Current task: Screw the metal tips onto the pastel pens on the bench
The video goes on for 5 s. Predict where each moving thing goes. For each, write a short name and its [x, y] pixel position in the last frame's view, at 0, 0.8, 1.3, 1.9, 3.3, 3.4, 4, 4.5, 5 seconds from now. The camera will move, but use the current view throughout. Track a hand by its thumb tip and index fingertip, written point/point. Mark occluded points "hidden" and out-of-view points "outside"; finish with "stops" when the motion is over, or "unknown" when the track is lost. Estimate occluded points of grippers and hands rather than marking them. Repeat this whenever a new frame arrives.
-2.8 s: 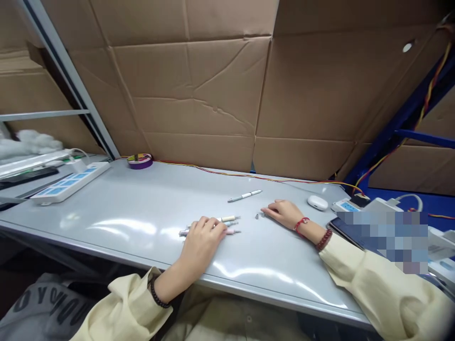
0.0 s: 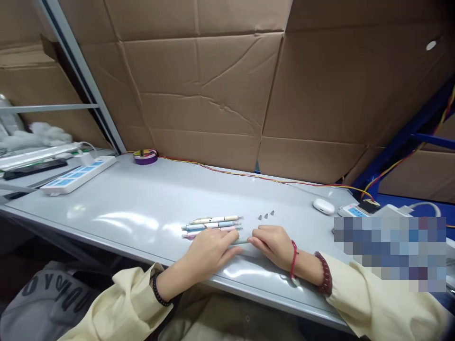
green and white pen: [226, 243] [236, 244] [238, 243] [236, 241] [213, 240] [214, 240] [218, 237] stops
right hand: [250, 239]/[257, 249] [248, 245]/[250, 245] [248, 244]/[252, 248] [247, 245]/[249, 245] [270, 209]/[267, 207] [270, 213]/[266, 212] [269, 225]/[262, 217] [253, 238]/[253, 239] [247, 240]/[245, 236]

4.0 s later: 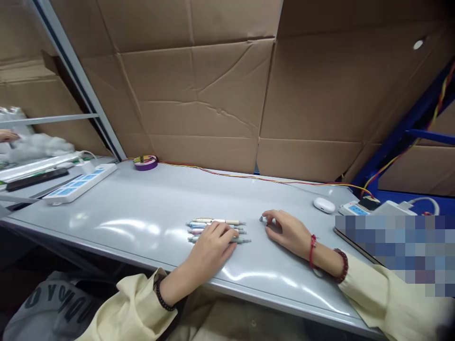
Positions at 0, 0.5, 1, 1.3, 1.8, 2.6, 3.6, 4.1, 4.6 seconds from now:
green and white pen: [220, 241] [220, 243] [222, 241] [212, 238] [214, 239] [236, 234] [235, 239] [236, 246] [236, 243]
metal cone pen tip: hidden hidden hidden hidden hidden [267, 222] [262, 230] [262, 242] [264, 239]
left hand: [234, 243]/[239, 239] [236, 242]/[239, 243] [236, 243]/[239, 243] [225, 237]/[230, 236] [214, 241]/[213, 240] [231, 234]/[234, 237] [233, 238]/[237, 241] [232, 241]/[231, 254] [232, 240]/[234, 248]
right hand: [270, 227]/[264, 219] [255, 240]/[255, 241] [249, 242]/[247, 238] [266, 223]/[259, 214] [269, 220]/[262, 217] [271, 226]/[267, 224] [265, 233]/[260, 231] [265, 241]/[263, 246] [261, 242]/[257, 239]

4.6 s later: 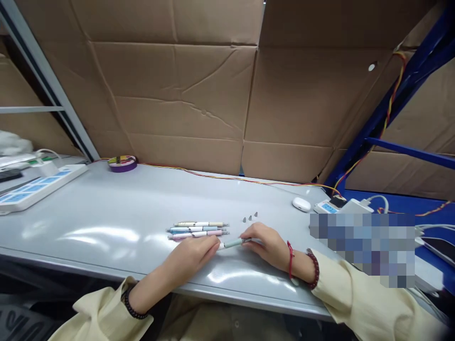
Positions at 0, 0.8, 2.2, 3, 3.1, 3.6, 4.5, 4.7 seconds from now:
green and white pen: [219, 246] [219, 245] [218, 247] [215, 231] [212, 236] [187, 252] [197, 242] [245, 190]
metal cone pen tip: [246, 241] [244, 241] hidden hidden hidden [216, 256] hidden hidden
left hand: [215, 244]/[217, 252] [214, 241]/[218, 244] [220, 246]/[220, 244] [190, 212]/[204, 225] [176, 215]/[189, 234] [151, 238]/[160, 259] [162, 246]/[183, 250] [203, 236]/[205, 227]
right hand: [243, 243]/[240, 241] [242, 243]/[242, 244] [241, 244]/[249, 253] [239, 250]/[242, 258] [246, 244]/[238, 245] [251, 242]/[243, 250] [222, 234]/[214, 231] [257, 192]/[253, 191]

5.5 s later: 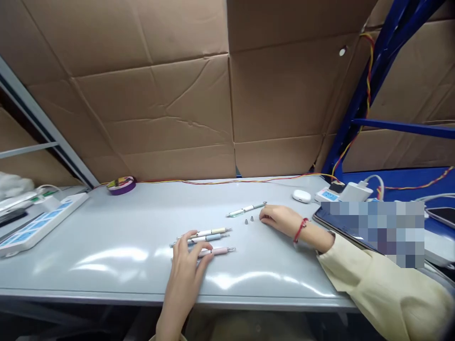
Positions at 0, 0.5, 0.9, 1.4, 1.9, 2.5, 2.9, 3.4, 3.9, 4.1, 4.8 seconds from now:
pink and white pen: [212, 252] [209, 253] [214, 259] [216, 257] [224, 261] [224, 263] [225, 264] [225, 261] [224, 263] [226, 267] [205, 273]
metal cone pen tip: [260, 219] [253, 241] [242, 255] [245, 251] [246, 258] [247, 260] [248, 260] [247, 256] [248, 259] [245, 261] [235, 267]
left hand: [209, 251]/[212, 251] [209, 254]/[212, 254] [214, 260]/[217, 261] [216, 259]/[220, 261] [225, 262]/[229, 262] [225, 264]/[229, 264] [224, 265]/[230, 266] [224, 262]/[230, 262] [225, 264]/[230, 264] [227, 267]/[231, 267] [194, 272]/[164, 249]
right hand: [264, 217]/[263, 223] [255, 245]/[251, 246] [245, 256]/[238, 254] [250, 255]/[245, 253] [249, 257]/[244, 258] [250, 259]/[248, 259] [249, 262]/[247, 260] [248, 262]/[242, 252] [247, 262]/[245, 255] [248, 260]/[253, 273] [249, 283]/[246, 282]

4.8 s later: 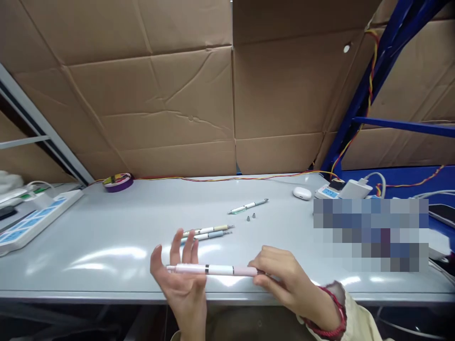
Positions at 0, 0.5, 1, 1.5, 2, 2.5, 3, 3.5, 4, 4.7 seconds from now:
pink and white pen: [213, 270] [201, 271] [200, 275] [244, 221] [250, 210] stops
blue and white pen: [203, 237] [203, 237] [203, 237] [203, 237] [204, 239] [213, 245] [227, 254] [230, 258] [233, 266] [233, 270]
metal cone pen tip: [241, 263] [232, 269] [235, 274] hidden hidden hidden [272, 204] stops
metal cone pen tip: [254, 216] [254, 216] [254, 216] [254, 216] [254, 216] [267, 214] [269, 245] [261, 251] [261, 258] hidden
left hand: [201, 269]/[168, 247] [162, 261]/[171, 282] [156, 265]/[175, 284] [218, 248]/[218, 231] [200, 244]/[207, 234] [209, 248]/[215, 246] [224, 260]/[230, 253] [227, 265]/[234, 258] [228, 269]/[238, 266] [230, 275]/[237, 270]
right hand: [256, 280]/[251, 279] [282, 245]/[265, 249] [256, 259]/[249, 248] [265, 221]/[255, 222] [260, 206]/[253, 203] [268, 217]/[264, 218] [273, 246]/[267, 242] [262, 256]/[255, 252] [259, 255]/[261, 270] [256, 257]/[273, 281]

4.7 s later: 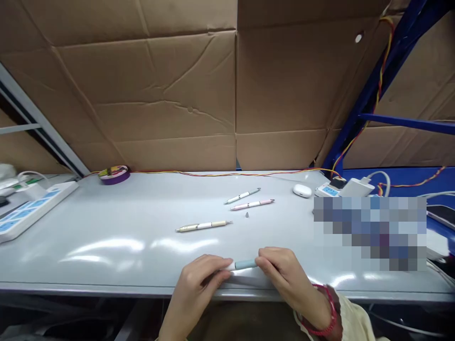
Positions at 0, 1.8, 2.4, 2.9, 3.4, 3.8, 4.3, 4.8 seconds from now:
blue and white pen: [230, 266] [213, 269] [216, 258] [253, 214] [249, 210] stops
cream and white pen: [204, 225] [204, 225] [204, 225] [204, 225] [207, 239] [213, 240] [215, 243] [217, 249]
metal cone pen tip: hidden [246, 271] hidden hidden hidden hidden [272, 211] [272, 211]
metal cone pen tip: [247, 215] [247, 215] [247, 215] [247, 215] [247, 215] [247, 215] [255, 223] [260, 237]
left hand: [227, 271]/[234, 266] [176, 255]/[184, 280] [176, 247]/[192, 268] [202, 234]/[205, 221] [208, 237]/[209, 240] [212, 240]/[211, 246] [212, 246]/[212, 247] [212, 254]/[212, 253]

